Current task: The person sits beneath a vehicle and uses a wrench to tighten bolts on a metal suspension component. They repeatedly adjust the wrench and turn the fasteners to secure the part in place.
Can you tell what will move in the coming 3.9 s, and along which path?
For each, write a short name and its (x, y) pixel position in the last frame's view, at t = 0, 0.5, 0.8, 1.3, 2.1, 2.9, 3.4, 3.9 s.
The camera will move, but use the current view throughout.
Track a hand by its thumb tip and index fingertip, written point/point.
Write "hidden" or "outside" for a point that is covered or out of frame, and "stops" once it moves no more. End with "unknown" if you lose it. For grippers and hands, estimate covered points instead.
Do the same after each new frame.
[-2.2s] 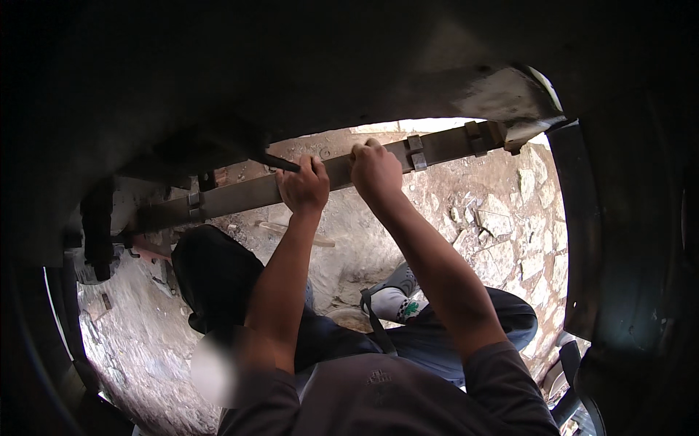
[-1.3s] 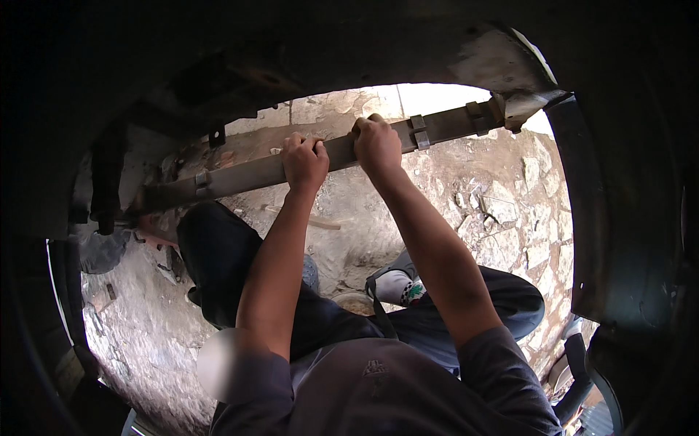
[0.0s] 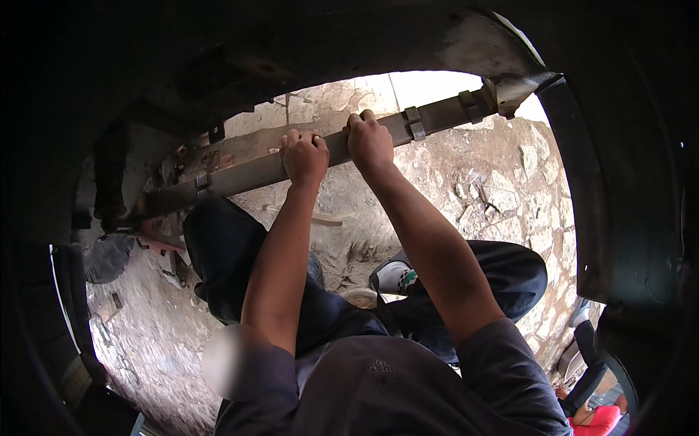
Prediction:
folded reddish-brown sandpaper: hidden hidden hidden (343, 168) (332, 175) (314, 176) (312, 183) (362, 150)
left hand: (316, 135)/(313, 137) (315, 136)/(312, 139) (308, 137)/(303, 141) (311, 140)/(306, 147) (319, 172)/(328, 172) (299, 173)/(297, 169) (317, 186)/(310, 168) (375, 168)/(353, 134)
right hand: (354, 129)/(354, 126) (353, 127)/(354, 127) (344, 163)/(352, 163) (333, 162)/(338, 167) (339, 172)/(344, 163) (331, 168)/(328, 173) (324, 173)/(326, 174) (424, 160)/(435, 144)

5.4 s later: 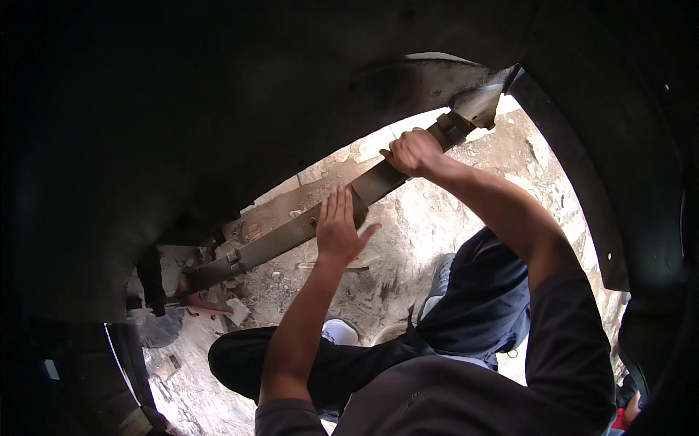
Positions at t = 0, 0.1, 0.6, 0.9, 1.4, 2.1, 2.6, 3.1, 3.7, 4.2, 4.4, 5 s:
folded reddish-brown sandpaper: (356, 206) (356, 208) (343, 196) (350, 212) (347, 200) (364, 205) (378, 185) (377, 176) (392, 187) (393, 178) (395, 178) (396, 171)
left hand: (377, 219)/(342, 186) (377, 223)/(344, 190) (365, 207)/(331, 182) (370, 222)/(336, 194) (367, 210)/(332, 187) (381, 211)/(350, 186) (390, 193)/(361, 169) (404, 196)/(363, 158) (405, 213)/(378, 164) (404, 205)/(379, 157) (407, 208)/(383, 161) (407, 195)/(384, 151)
right hand: (386, 154)/(404, 157) (388, 151)/(406, 154) (385, 150)/(400, 154) (388, 149)/(404, 153) (388, 149)/(405, 154) (388, 147)/(403, 148) (387, 149)/(402, 151) (378, 146)/(391, 145) (387, 146)/(381, 130) (394, 148)/(385, 133) (391, 146)/(382, 128) (383, 148)/(387, 130)

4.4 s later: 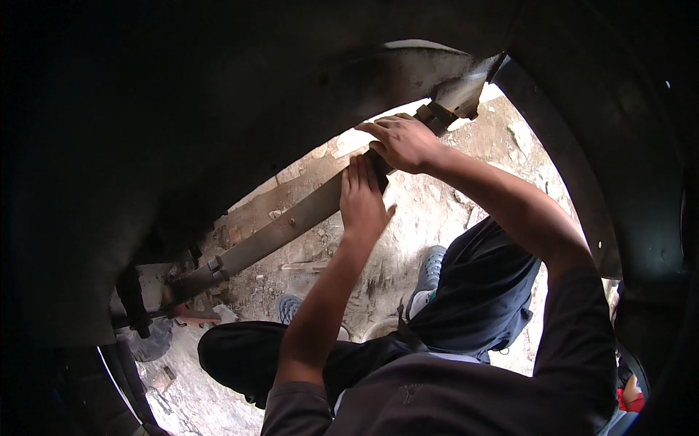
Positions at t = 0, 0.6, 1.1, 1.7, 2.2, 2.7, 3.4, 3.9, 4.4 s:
folded reddish-brown sandpaper: (378, 174) (379, 167) (380, 171) (378, 163) (371, 164) (372, 177) (359, 215) (349, 243) (348, 253)
left hand: (392, 205)/(365, 157) (391, 191)/(366, 147) (391, 198)/(367, 153) (384, 192)/(365, 149) (378, 187)/(356, 146) (388, 195)/(354, 158) (362, 226)/(357, 204) (343, 240)/(343, 241) (331, 248)/(328, 245)
right hand: (374, 142)/(363, 123) (365, 144)/(369, 124) (381, 149)/(377, 129) (383, 141)/(379, 122) (385, 146)/(385, 128) (391, 148)/(388, 129) (390, 163)/(386, 145) (369, 220)/(374, 207) (348, 251)/(345, 246)

